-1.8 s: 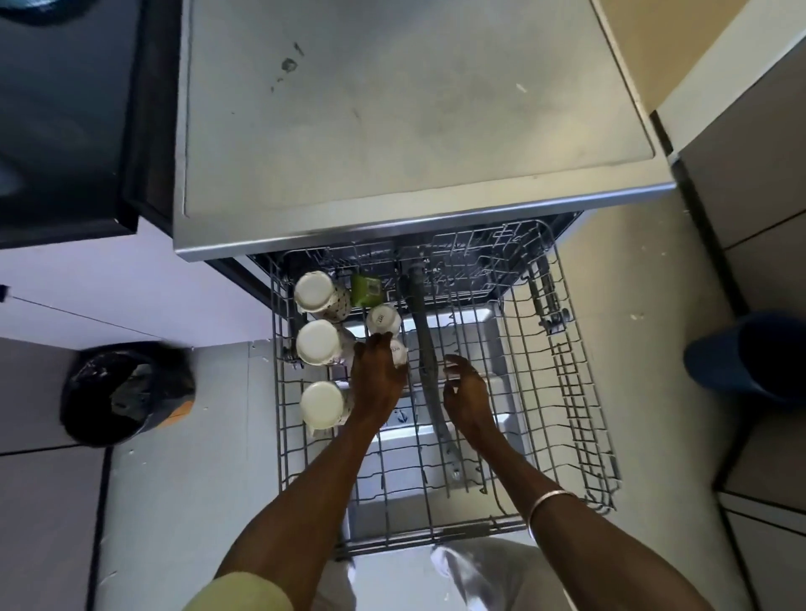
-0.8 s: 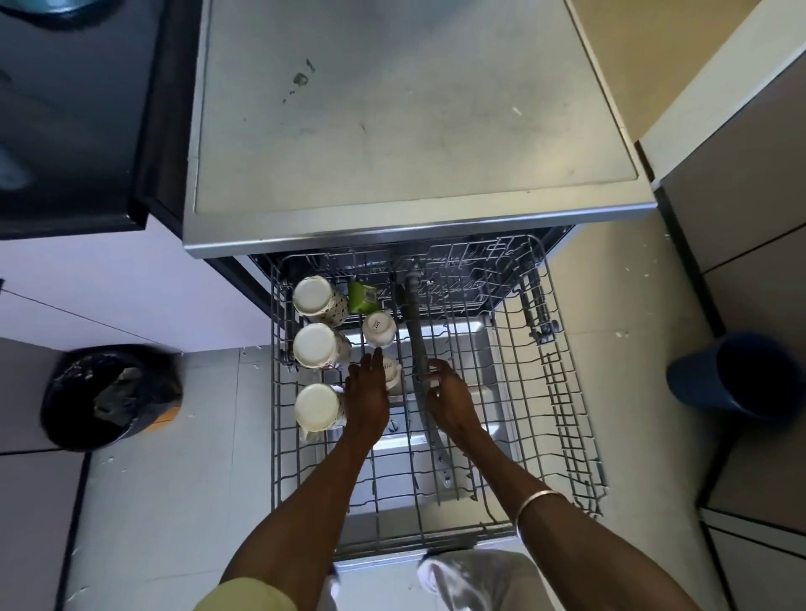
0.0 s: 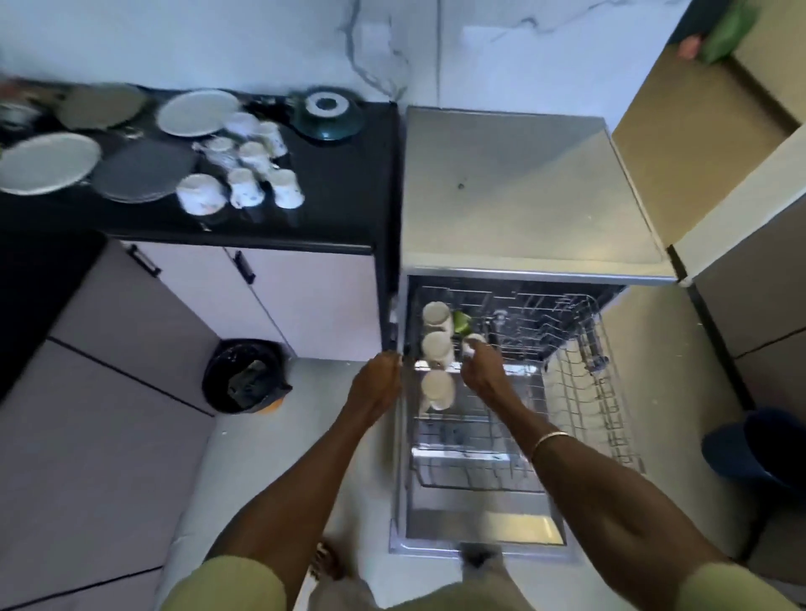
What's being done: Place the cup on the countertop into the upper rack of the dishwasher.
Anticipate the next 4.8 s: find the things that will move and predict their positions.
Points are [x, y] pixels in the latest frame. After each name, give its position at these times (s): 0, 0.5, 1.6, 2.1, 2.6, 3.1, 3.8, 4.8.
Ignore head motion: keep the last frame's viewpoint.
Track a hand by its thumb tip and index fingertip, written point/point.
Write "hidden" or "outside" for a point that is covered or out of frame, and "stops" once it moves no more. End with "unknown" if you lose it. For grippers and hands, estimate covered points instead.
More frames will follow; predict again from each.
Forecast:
small white teacup: [244, 188] [244, 188] [251, 182] [284, 191] [364, 257] [458, 370] [482, 386] [486, 396]
small white teacup: [286, 188] [286, 188] [283, 184] [316, 201] [413, 280] [501, 424] [502, 424] [483, 425]
left hand: [398, 359]/[399, 361] [263, 306]/[262, 293] [251, 185]/[245, 167] [282, 198]/[282, 186] [358, 270]/[365, 255] [453, 390]/[461, 356] [488, 402]/[487, 381] [484, 409]/[485, 387]
right hand: [464, 353]/[465, 353] [355, 301]/[357, 288] [266, 194]/[282, 170] [301, 207]/[320, 193] [393, 281]/[423, 272] [480, 423]/[515, 413] [484, 423]/[509, 416] [474, 428]/[487, 411]

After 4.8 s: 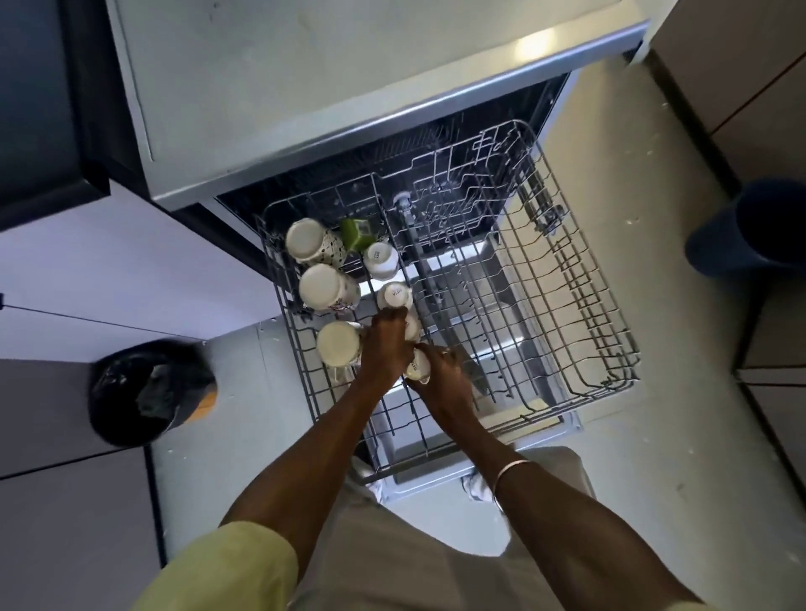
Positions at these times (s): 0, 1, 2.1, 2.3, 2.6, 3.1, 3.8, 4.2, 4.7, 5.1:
cream patterned mug: outside outside outside outside outside outside outside outside outside [169, 396]
cream patterned mug: outside outside outside outside outside outside outside outside [137, 221] [347, 389]
left hand: [412, 346]/[406, 314] [367, 370]/[363, 345] outside outside outside outside outside outside outside [177, 458]/[183, 375]
right hand: [406, 377]/[417, 347] [454, 368]/[441, 339] outside outside outside outside outside outside [97, 279]/[99, 209] [300, 458]/[342, 383]

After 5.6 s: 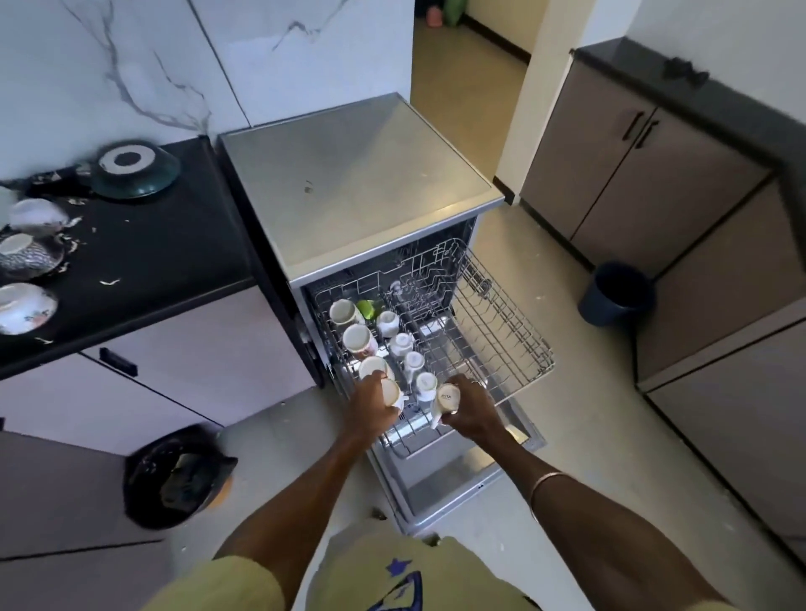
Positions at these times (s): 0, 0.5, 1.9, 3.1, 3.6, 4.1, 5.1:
cream patterned mug: [447, 401] [421, 413] [400, 425] stops
left hand: [398, 412]/[385, 379] [402, 413]/[391, 384] [393, 432]/[388, 407] [248, 442]/[238, 431] [92, 431]/[92, 423] [6, 331]/[0, 331] [40, 302]/[1, 286]
right hand: [440, 422]/[446, 393] [416, 422]/[420, 400] [417, 438]/[412, 417] [338, 406]/[326, 396] [202, 379]/[197, 354] [111, 280]/[103, 259] [1, 268]/outside

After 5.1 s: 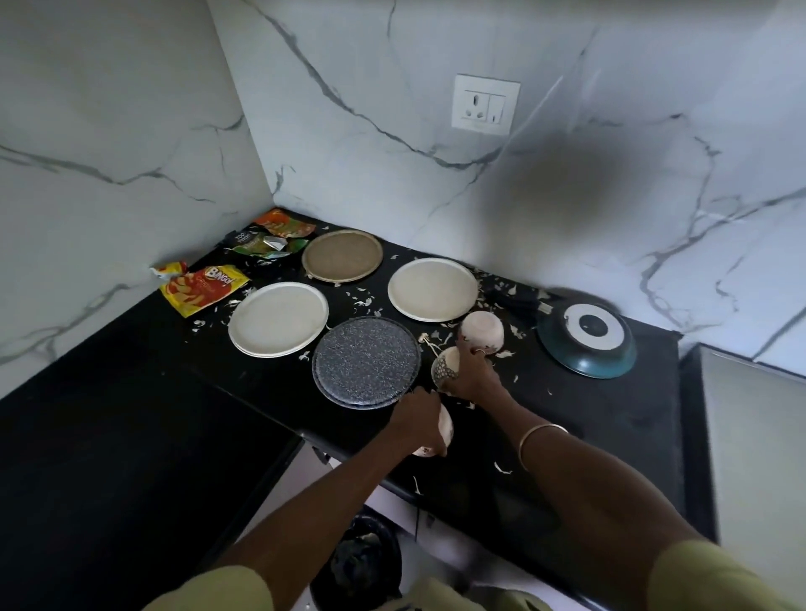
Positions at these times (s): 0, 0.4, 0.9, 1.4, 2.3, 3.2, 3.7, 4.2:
white floral bowl: [435, 430] [437, 423] [456, 453] outside outside outside outside outside
black-and-white patterned bowl: [450, 368] [448, 365] [503, 402] outside hidden outside outside outside
left hand: [444, 453]/[429, 401] [453, 449]/[433, 398] [467, 487]/[447, 413] outside unknown
right hand: [440, 386]/[460, 341] [438, 380]/[465, 336] [484, 423]/[528, 385] outside unknown

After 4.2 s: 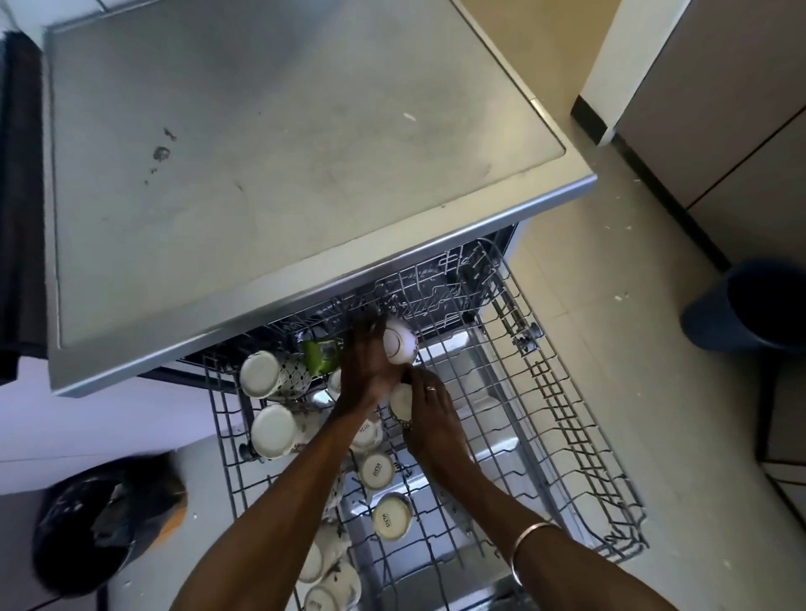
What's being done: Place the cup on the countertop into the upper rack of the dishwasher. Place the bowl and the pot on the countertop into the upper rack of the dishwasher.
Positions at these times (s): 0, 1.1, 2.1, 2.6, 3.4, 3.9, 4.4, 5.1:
left hand: [413, 367]/[386, 320] [366, 414]/[362, 385] outside outside outside outside outside outside
right hand: [418, 431]/[413, 369] [424, 433]/[446, 395] outside outside outside outside outside outside

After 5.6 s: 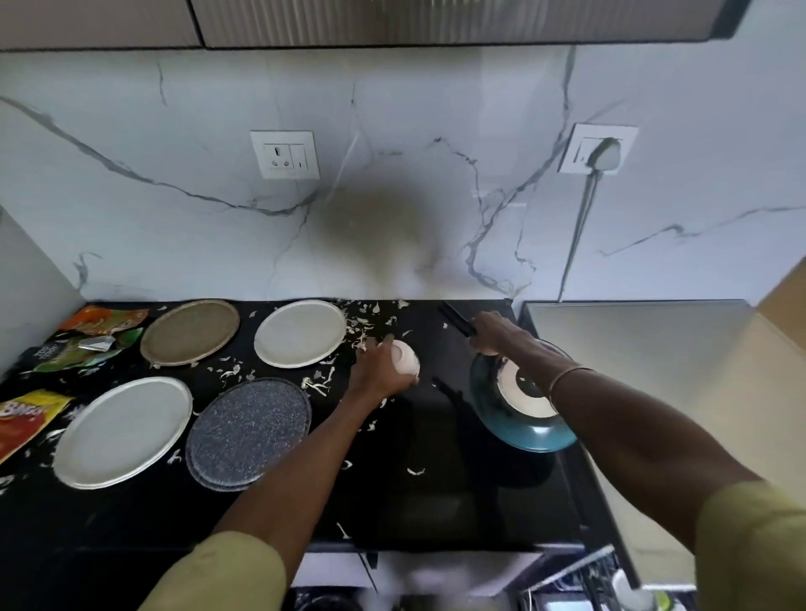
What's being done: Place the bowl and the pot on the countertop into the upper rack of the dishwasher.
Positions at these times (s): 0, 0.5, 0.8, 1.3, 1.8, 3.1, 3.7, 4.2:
pale pink floral bowl: [402, 362] [446, 468] [486, 576] outside outside outside outside outside
teal pan with black handle: [529, 394] [620, 515] outside outside outside outside outside outside
left hand: [419, 383]/[392, 338] [478, 514]/[430, 441] outside/[470, 542] outside outside outside outside outside
right hand: [478, 341]/[476, 338] [567, 463]/[565, 454] [642, 588]/[638, 567] outside outside outside outside outside

